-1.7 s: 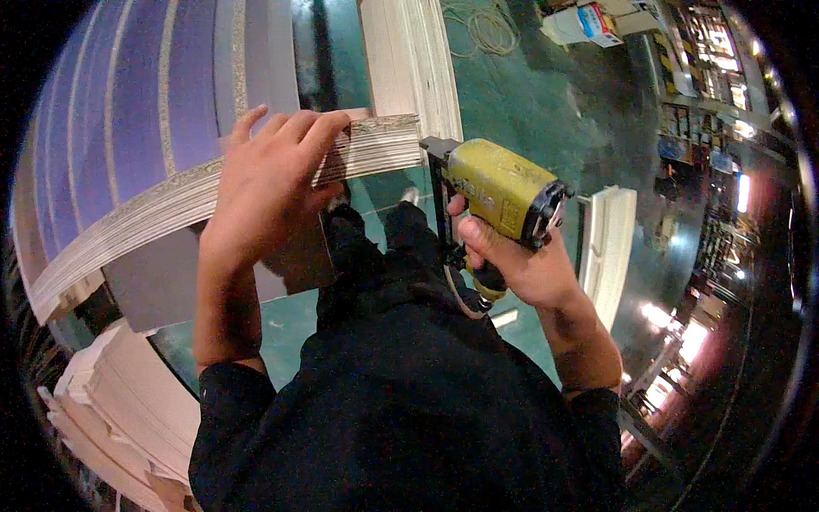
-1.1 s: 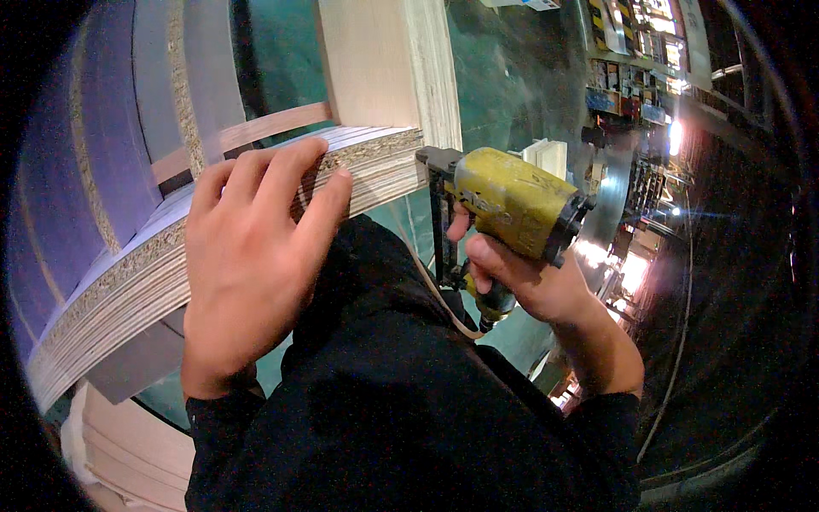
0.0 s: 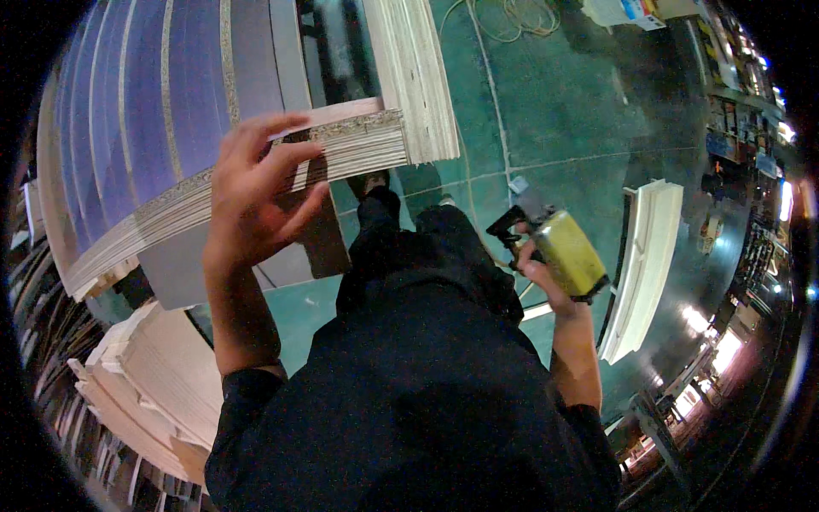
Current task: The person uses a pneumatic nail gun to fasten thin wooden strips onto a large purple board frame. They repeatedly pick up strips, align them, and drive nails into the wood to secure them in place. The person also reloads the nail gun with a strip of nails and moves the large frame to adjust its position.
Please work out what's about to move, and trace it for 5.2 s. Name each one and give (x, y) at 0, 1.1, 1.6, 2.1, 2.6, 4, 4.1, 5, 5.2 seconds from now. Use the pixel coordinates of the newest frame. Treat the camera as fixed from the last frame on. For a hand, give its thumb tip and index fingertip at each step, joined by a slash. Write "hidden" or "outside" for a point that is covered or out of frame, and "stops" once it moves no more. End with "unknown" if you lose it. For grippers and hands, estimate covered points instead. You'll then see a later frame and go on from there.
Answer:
yellow pneumatic nail gun: (558, 251) (609, 74) outside hidden hidden hidden hidden outside outside
left hand: (313, 178)/(310, 150) (566, 85)/(562, 53) outside outside unknown
right hand: (518, 264)/(524, 230) (595, 76)/(596, 62) outside unknown

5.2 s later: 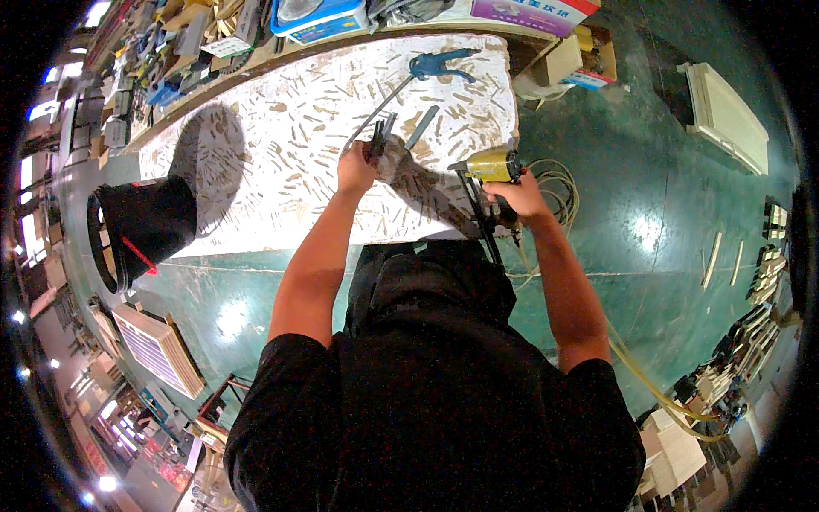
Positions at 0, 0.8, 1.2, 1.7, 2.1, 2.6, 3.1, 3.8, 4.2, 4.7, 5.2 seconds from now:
yellow pneumatic nail gun: (489, 179) (532, 255) (550, 381) (549, 480) (564, 455) (618, 430) (652, 420) (670, 419) (674, 412) (690, 395) (679, 409)
strip of nails: (376, 137) (315, 211) (407, 272) (565, 504) (579, 478) (642, 433) (684, 392) (678, 419) hidden hidden hidden
strip of nails: (388, 128) (346, 175) (348, 208) (348, 208) hidden hidden hidden hidden hidden hidden hidden
left hand: (375, 159)/(367, 148) (308, 215)/(315, 204) (395, 282)/(410, 268) (549, 468)/(559, 473) (571, 445)/(574, 452) (632, 413)/(634, 416) (676, 385)/(677, 386) (687, 415)/(686, 421) (693, 407)/(692, 413) (715, 382)/(714, 391) (714, 381)/(707, 389)
right hand: (486, 187)/(486, 175) (527, 259)/(541, 241) (548, 389)/(560, 375) (541, 486)/(561, 472) (558, 465)/(572, 452) (611, 444)/(623, 430) (646, 436)/(656, 424) (667, 427)/(672, 417) (672, 420)/(677, 409) (686, 402)/(690, 396) (676, 413)/(679, 407)

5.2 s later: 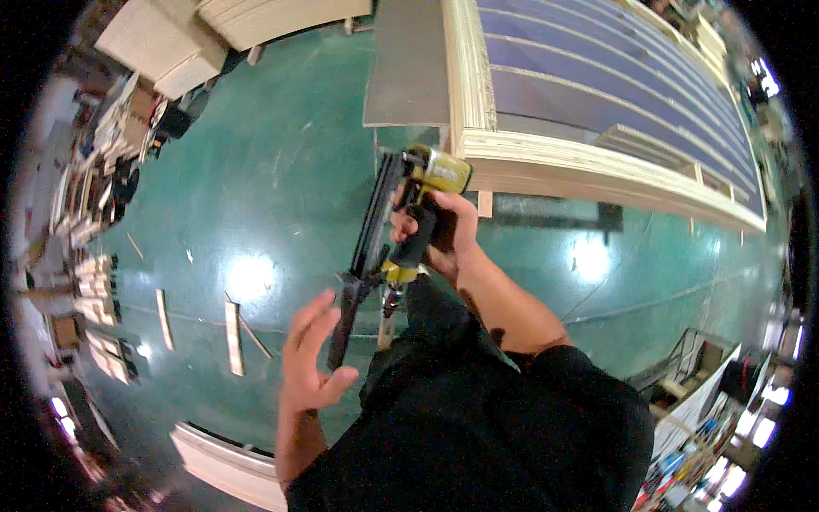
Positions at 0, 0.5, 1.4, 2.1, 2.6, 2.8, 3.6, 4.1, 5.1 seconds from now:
yellow pneumatic nail gun: (412, 198) (341, 144) (381, 266) (371, 276) (406, 144) (414, 133) (408, 169) (312, 220) hidden
left hand: (363, 364)/(339, 307) (267, 193)/(253, 157) (332, 148)/(334, 149) (443, 82)/(485, 86) (453, 87)/(483, 91) (453, 84)/(481, 92) (448, 98)/(485, 103) outside outside
right hand: (436, 194)/(400, 195) (324, 150)/(324, 151) (362, 278)/(384, 270) (348, 263)/(373, 265) (400, 128)/(419, 142) (408, 119)/(420, 132) (390, 147)/(410, 163) (299, 218)/(304, 224) (374, 133)/(379, 142)

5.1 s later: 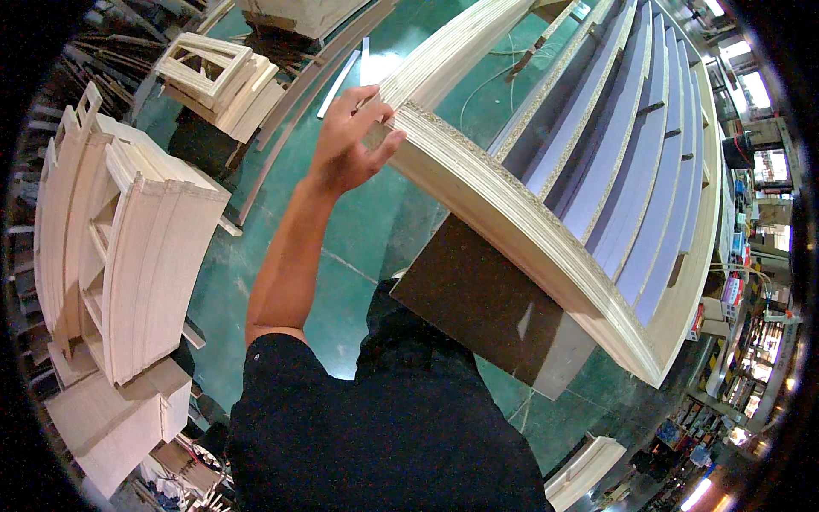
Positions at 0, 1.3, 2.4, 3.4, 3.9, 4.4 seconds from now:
yellow pneumatic nail gun: hidden (564, 408) (646, 302) (694, 171) (691, 101) (689, 27)
left hand: (402, 136)/(390, 108) (625, 356)/(640, 331) (706, 236)/(711, 224) (705, 75)/(703, 68) (691, 52)/(684, 35) (692, 55)/(683, 33)
right hand: (594, 385)/(597, 382) (559, 417)/(562, 409) (645, 309)/(644, 303) (694, 174)/(694, 172) (692, 102)/(691, 101) (687, 29)/(687, 25)

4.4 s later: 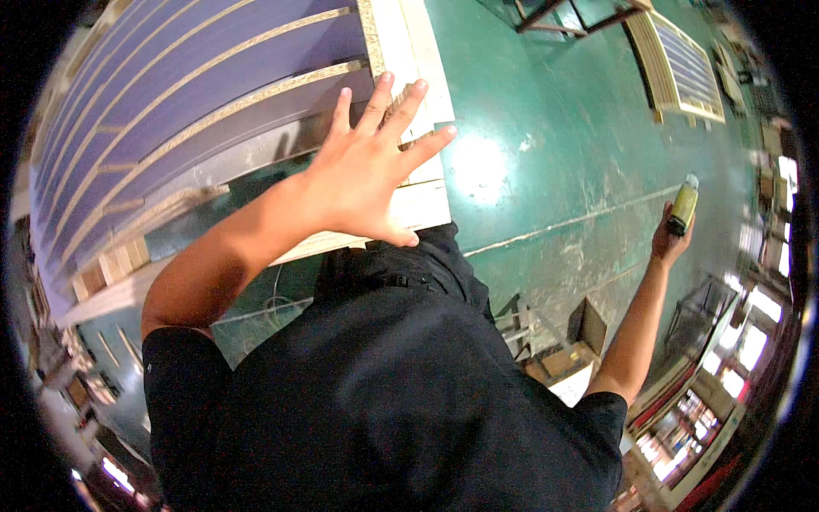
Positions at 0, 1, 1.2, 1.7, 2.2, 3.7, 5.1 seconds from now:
yellow pneumatic nail gun: (683, 207) (483, 200) (469, 200) (461, 208) (473, 204) (505, 269) (479, 351)
left hand: (403, 230)/(449, 130) (385, 232)/(420, 141) (391, 228)/(417, 134) (390, 235)/(410, 136) (389, 229)/(411, 132) (389, 220)/(413, 131) (349, 207)/(357, 162)
right hand: (670, 204)/(684, 200) (511, 225)/(478, 181) (499, 224)/(469, 182) (495, 235)/(472, 192) (505, 228)/(483, 189) (499, 285)/(504, 270) (463, 353)/(472, 344)

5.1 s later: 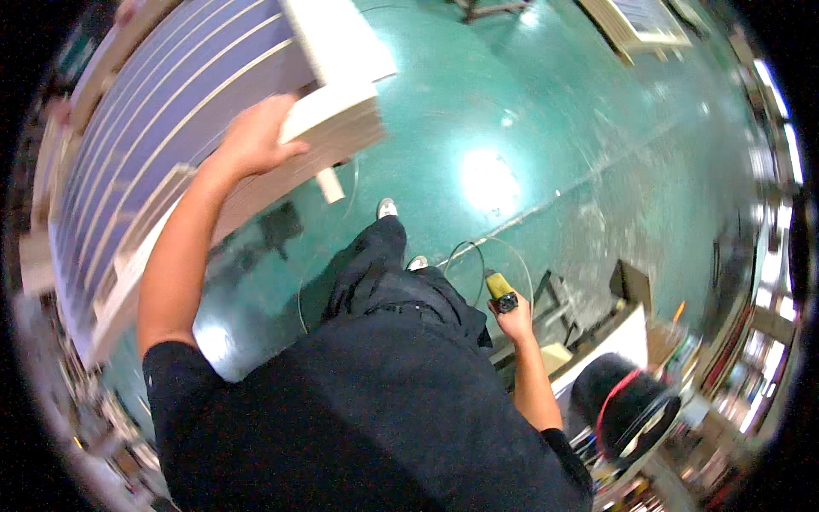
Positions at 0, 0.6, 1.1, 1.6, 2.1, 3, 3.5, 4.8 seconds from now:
yellow pneumatic nail gun: (500, 291) (516, 430) (523, 453) hidden hidden hidden hidden hidden
small wooden block: hidden hidden hidden (672, 386) (564, 418) (107, 308) (107, 318) (112, 314)
small wooden block: hidden hidden hidden (666, 398) (572, 422) (115, 299) (123, 271) (128, 272)
left hand: (294, 146)/(289, 108) (254, 165)/(239, 125) (282, 175)/(269, 131) (274, 154)/(250, 119) (311, 135)/(293, 107) (109, 318)/(102, 291) (108, 319)/(99, 315) (113, 322)/(102, 310)
right hand: (487, 302)/(494, 291) (503, 421)/(520, 430) (570, 451)/(577, 452) (663, 386)/(665, 377) (649, 339)/(656, 334) (120, 299)/(109, 300) (124, 279)/(119, 261) (130, 279)/(120, 253)

